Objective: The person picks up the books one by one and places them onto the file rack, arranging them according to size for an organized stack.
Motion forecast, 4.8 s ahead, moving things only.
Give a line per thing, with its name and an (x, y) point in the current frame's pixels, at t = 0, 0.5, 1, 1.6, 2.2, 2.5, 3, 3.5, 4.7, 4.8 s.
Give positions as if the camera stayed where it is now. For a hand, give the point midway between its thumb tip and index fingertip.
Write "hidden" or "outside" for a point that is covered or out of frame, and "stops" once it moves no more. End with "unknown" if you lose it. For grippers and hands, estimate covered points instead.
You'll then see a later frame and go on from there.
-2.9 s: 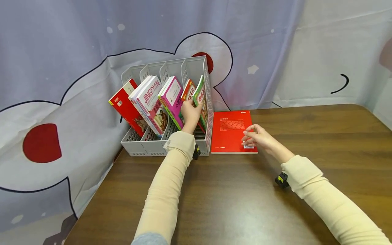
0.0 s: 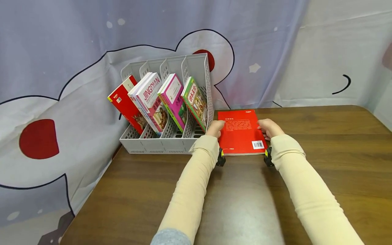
large red book with white title strip: (240, 132) (244, 130) (245, 118) (247, 91) (235, 88) (238, 90) (244, 98) (234, 115) (242, 115) (242, 112)
left hand: (220, 122) (224, 121) (225, 120) (247, 87) (240, 88) (236, 97) (230, 102) (215, 114) (217, 98) (217, 90)
right hand: (254, 127) (253, 130) (253, 114) (258, 97) (239, 120) (237, 128) (233, 130) (261, 111) (252, 115) (251, 112)

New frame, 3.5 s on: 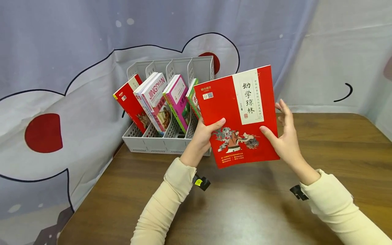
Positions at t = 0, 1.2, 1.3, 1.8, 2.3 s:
large red book with white title strip: (239, 117) (247, 117) (247, 114) (248, 112) (233, 102)
left hand: (220, 116) (222, 100) (222, 92) (228, 86) (213, 78)
right hand: (265, 114) (256, 118) (256, 115) (256, 111) (256, 111)

